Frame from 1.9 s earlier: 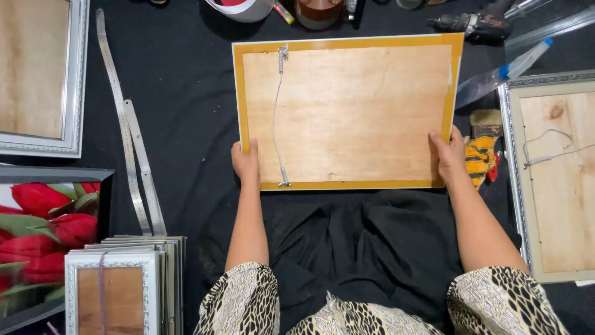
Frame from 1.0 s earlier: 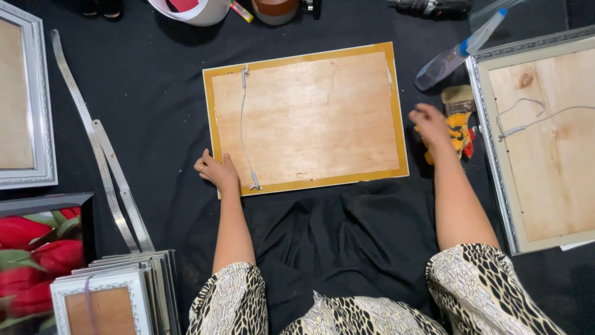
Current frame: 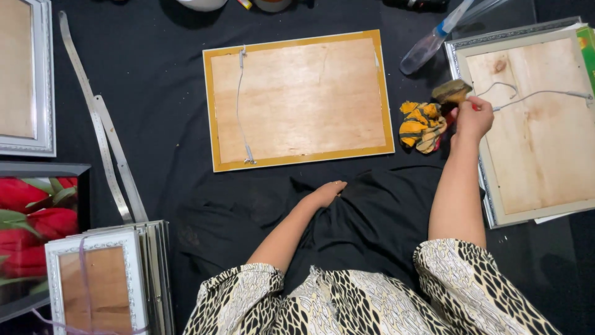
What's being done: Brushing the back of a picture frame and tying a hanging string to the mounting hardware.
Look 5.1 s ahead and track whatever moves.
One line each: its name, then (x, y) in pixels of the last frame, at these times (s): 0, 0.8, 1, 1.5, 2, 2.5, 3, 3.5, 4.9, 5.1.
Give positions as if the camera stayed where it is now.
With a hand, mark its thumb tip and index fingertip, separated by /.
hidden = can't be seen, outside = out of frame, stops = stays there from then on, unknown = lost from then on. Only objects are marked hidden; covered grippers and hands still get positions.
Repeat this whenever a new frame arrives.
red-tipped paint brush: (456, 96) (387, 105) (389, 127) (367, 117) (334, 146) (320, 106) (329, 98) (329, 97) (328, 99) (331, 92)
red-handled pliers: (450, 118) (450, 118) (450, 118) (450, 118) (450, 118) (450, 118) (450, 118) (447, 115) (442, 141) (442, 141)
left hand: (347, 197)/(347, 196) (315, 172)/(310, 158) (317, 177)/(309, 156) (317, 177)/(309, 156) (304, 154)/(293, 136) (282, 127)/(268, 110) (289, 130)/(283, 120) (292, 126)/(285, 117) (300, 146)/(287, 126) (300, 147)/(288, 126)
right hand: (465, 108)/(469, 97) (395, 97)/(397, 103) (402, 104)/(405, 116) (364, 115)/(368, 115) (335, 128)/(335, 134) (327, 136)/(317, 125) (317, 148)/(319, 123) (439, 118)/(455, 122) (320, 131)/(333, 109) (339, 123)/(348, 102)

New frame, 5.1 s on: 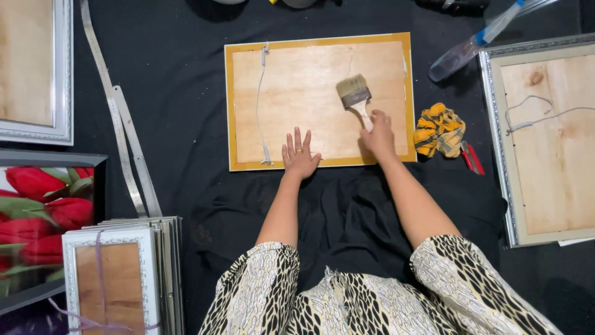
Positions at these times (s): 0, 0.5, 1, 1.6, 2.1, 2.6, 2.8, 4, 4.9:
red-tipped paint brush: (357, 100) (376, 145) (328, 153) (313, 138) (371, 135) (324, 148) (377, 139) (226, 144) (267, 151)
left hand: (320, 154)/(309, 131) (320, 155)/(309, 132) (322, 186)/(311, 159) (321, 187)/(312, 159) (329, 190)/(317, 175) (326, 207)/(321, 200) (326, 195)/(323, 189) (203, 146)/(215, 149) (228, 136)/(233, 140)
right hand: (363, 132)/(374, 111) (375, 123)/(386, 125) (334, 145)/(334, 137) (320, 137)/(319, 130) (370, 137)/(370, 134) (330, 142)/(329, 132) (383, 129)/(384, 122) (225, 134)/(223, 128) (262, 147)/(261, 139)

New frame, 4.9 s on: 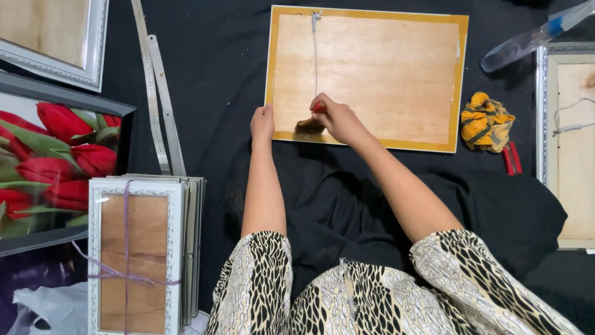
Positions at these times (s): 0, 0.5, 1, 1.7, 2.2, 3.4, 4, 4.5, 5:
red-tipped paint brush: (313, 122) (444, 110) (393, 115) (462, 109) (493, 99) (491, 88) (476, 107) stops
grey hanging string: (316, 72) (316, 72) (315, 70) (306, 71) (309, 69) (304, 70) stops
left hand: (269, 103)/(272, 109) (306, 120)/(308, 112) (317, 134)/(316, 119) (302, 124)/(299, 119) (305, 124)/(301, 119) (307, 125)/(305, 118) stops
right hand: (312, 116)/(312, 108) (440, 114)/(447, 111) (408, 109)/(416, 102) (465, 96)/(470, 96) (490, 97)/(495, 97) (483, 95)/(487, 93) (446, 120)/(450, 114) (432, 109)/(436, 110) (502, 104)/(555, 104)

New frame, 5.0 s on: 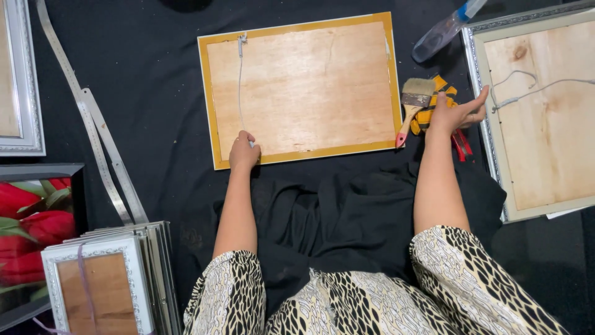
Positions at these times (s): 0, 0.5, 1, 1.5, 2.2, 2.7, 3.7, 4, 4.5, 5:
red-tipped paint brush: (415, 102) (416, 104) (408, 113) (400, 119) (320, 142) (275, 160) (222, 117) (224, 139) (210, 90) (199, 46)
left hand: (258, 149)/(253, 142) (253, 148)/(253, 144) (245, 145)/(240, 137) (260, 155)/(233, 135) (251, 141)/(235, 134) (191, 151)/(195, 146) (195, 138)/(199, 139) (194, 134)/(201, 136) (197, 130)/(203, 130) (199, 128)/(205, 128)
right hand: (440, 93)/(486, 87) (403, 132)/(423, 123) (409, 97)/(414, 99) (408, 100)/(411, 106) (334, 132)/(332, 133) (274, 168)/(279, 163) (230, 107)/(232, 111) (230, 115)/(232, 122) (215, 71)/(218, 78) (205, 25)/(212, 36)

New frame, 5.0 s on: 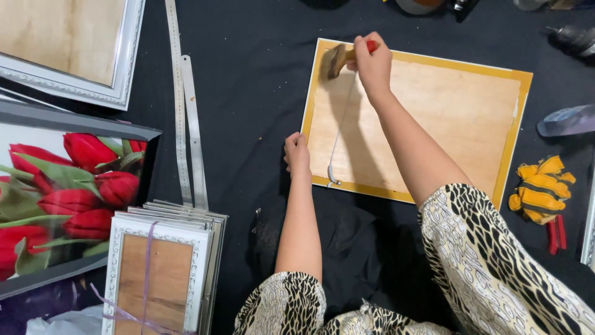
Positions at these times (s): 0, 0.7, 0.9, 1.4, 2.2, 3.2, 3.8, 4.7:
red-tipped paint brush: (344, 58) (376, 54) (386, 44) (441, 59) (438, 65) (501, 158) (342, 169) (363, 190)
left hand: (299, 136)/(300, 134) (316, 133)/(296, 130) (346, 143)/(310, 120) (340, 157)/(318, 122) (336, 147)/(320, 133) (317, 140)/(305, 136) (299, 141)/(296, 143) (299, 148)/(295, 152)
right hand: (359, 38)/(362, 52) (385, 26)/(389, 31) (400, 21)/(410, 36) (456, 37)/(457, 46) (439, 57)/(442, 58) (501, 149)/(506, 151) (345, 157)/(346, 158) (363, 178)/(366, 178)

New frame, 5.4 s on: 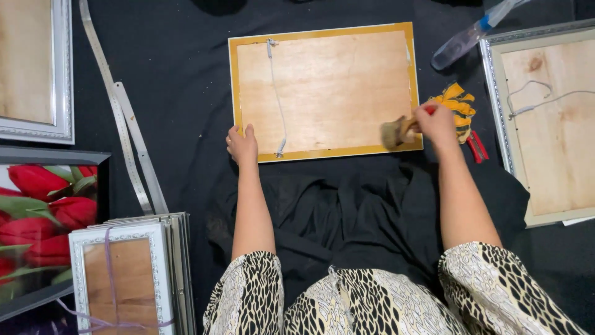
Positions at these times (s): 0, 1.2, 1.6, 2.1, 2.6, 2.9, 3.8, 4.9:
red-tipped paint brush: (405, 128) (442, 94) (438, 106) stops
left hand: (249, 125)/(238, 127) (277, 152)/(273, 149) (270, 159)/(271, 157) (282, 149)/(276, 153) (284, 148)/(279, 148) (280, 150)/(277, 144) (278, 141)/(276, 140) (287, 148)/(282, 138)
right hand: (415, 111)/(414, 110) (425, 104)/(431, 99) (427, 128)/(431, 122) (307, 150)/(304, 147) (290, 155)/(287, 148) (290, 152)/(287, 144) (283, 149)/(282, 145) (279, 148)/(282, 142)

